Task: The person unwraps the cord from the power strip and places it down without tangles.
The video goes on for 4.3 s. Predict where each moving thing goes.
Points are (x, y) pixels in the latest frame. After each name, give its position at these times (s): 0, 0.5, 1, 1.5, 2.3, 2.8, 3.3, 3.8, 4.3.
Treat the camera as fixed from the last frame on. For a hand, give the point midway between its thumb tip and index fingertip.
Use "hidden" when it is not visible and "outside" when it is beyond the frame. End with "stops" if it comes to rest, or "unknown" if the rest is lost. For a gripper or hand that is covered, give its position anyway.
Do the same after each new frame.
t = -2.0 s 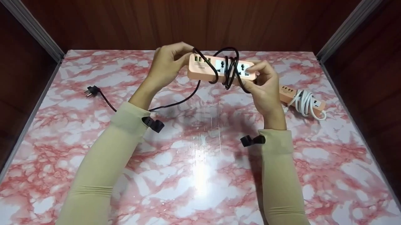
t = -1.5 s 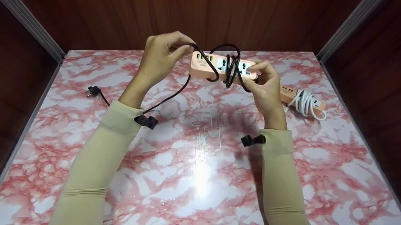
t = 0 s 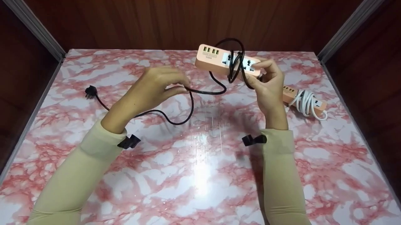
left hand: (191, 88) (189, 98) (191, 103) (189, 100) (190, 82) (188, 76) (187, 69) (185, 58) (183, 47)

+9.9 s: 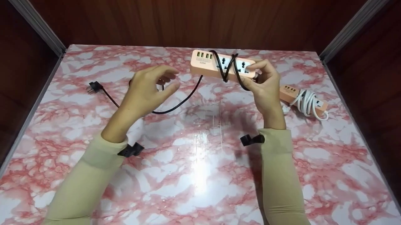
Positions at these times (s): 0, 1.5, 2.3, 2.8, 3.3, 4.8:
peach power strip with black cord: (223, 66) (221, 68) (221, 69) (221, 70) (218, 73) (222, 68)
left hand: (181, 77) (197, 84) (199, 86) (196, 79) (190, 71) (186, 63)

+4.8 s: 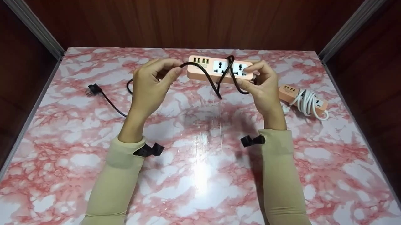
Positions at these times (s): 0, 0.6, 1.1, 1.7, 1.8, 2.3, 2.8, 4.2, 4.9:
left hand: (185, 64) (188, 76) (190, 84) (190, 92) (190, 94) (188, 97) (188, 95) (184, 78) (181, 37)

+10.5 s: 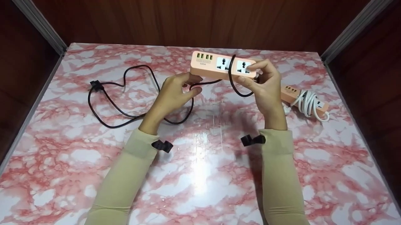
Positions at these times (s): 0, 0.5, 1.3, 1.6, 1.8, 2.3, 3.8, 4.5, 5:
peach power strip with black cord: (224, 66) (224, 66) (222, 68) (222, 69) (221, 71) (221, 73) (220, 71) stops
left hand: (203, 83) (208, 85) (204, 83) (203, 80) (201, 77) (194, 70) (182, 58) (180, 61) (175, 64)

